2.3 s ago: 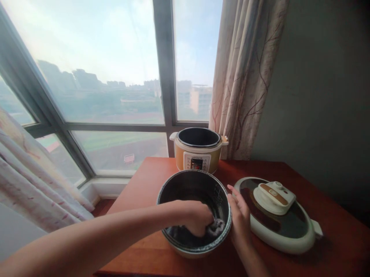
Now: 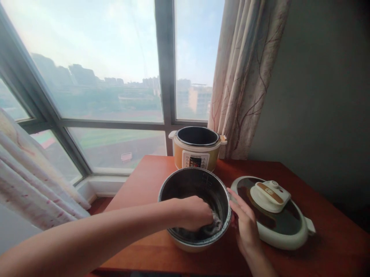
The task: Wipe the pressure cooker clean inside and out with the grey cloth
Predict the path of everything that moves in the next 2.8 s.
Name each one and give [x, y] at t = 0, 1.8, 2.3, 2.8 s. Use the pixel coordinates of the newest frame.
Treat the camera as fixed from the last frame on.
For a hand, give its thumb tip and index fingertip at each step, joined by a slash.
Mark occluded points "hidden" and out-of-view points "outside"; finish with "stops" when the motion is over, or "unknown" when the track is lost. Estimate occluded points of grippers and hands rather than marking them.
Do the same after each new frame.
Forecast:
grey patterned cloth: [208, 226] [194, 228] [198, 208] hidden
left hand: [199, 225]/[200, 227] [193, 229]/[197, 231] [210, 187]/[208, 183] unknown
right hand: [228, 199]/[227, 190] [216, 177]/[214, 173] [217, 178]/[215, 175] [226, 219]/[230, 206]

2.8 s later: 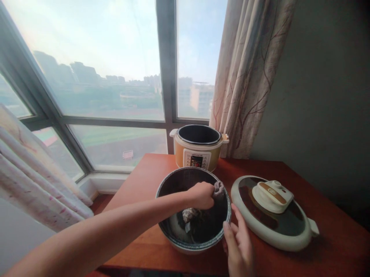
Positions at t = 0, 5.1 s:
right hand: [227, 219]/[232, 206] [229, 198]/[232, 187]

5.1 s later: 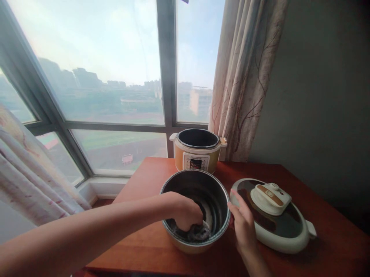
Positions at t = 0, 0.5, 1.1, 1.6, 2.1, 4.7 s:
grey patterned cloth: hidden [207, 227] [202, 213] [199, 232] [209, 227] [201, 221]
right hand: [228, 200]/[230, 190] [225, 192]/[226, 182] [226, 191]/[225, 181] [221, 181]/[222, 174] [230, 207]/[230, 198] [226, 196]/[227, 186]

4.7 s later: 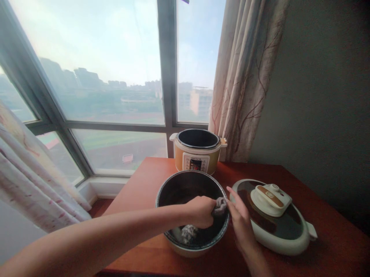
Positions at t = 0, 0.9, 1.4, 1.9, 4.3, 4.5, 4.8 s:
grey patterned cloth: [201, 222] [211, 211] hidden hidden hidden [211, 220] [209, 203]
gold inner pot with black lining: [193, 213] [200, 212] [200, 212] [200, 212] [200, 214] [199, 213] [200, 205]
left hand: [211, 223]/[213, 217] [201, 215]/[202, 216] unknown
right hand: [226, 197]/[227, 186] [229, 191]/[231, 181] [228, 192]/[230, 181] [228, 193]/[232, 180] stops

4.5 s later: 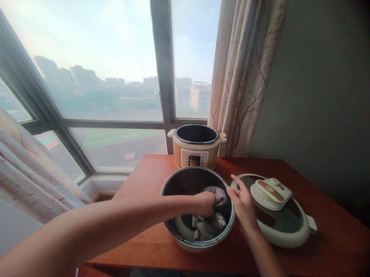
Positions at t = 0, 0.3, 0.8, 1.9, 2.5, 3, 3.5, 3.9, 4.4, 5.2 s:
grey patterned cloth: [210, 215] [208, 199] [194, 211] [227, 180] [277, 192] [251, 200] [233, 197] [219, 193] [188, 199] [169, 158]
gold inner pot with black lining: [198, 209] [198, 201] [198, 202] [189, 198] [196, 201] [177, 201] [179, 196] [181, 193] [174, 189] [175, 190]
left hand: [210, 215]/[214, 213] [208, 208]/[206, 211] [183, 203]/[191, 206] [263, 224]/[267, 212] [231, 222]/[226, 219] [206, 221]/[207, 228] [175, 235]/[179, 217] [173, 230]/[174, 216] [177, 225]/[179, 212] [179, 226]/[183, 210]
right hand: [227, 187]/[231, 176] [228, 188]/[232, 177] [228, 187]/[233, 178] [257, 181]/[245, 185] [287, 190]/[286, 184] [252, 201]/[253, 197] [231, 196]/[235, 193] [211, 193]/[213, 190] [180, 229]/[179, 196] [160, 156]/[163, 156]

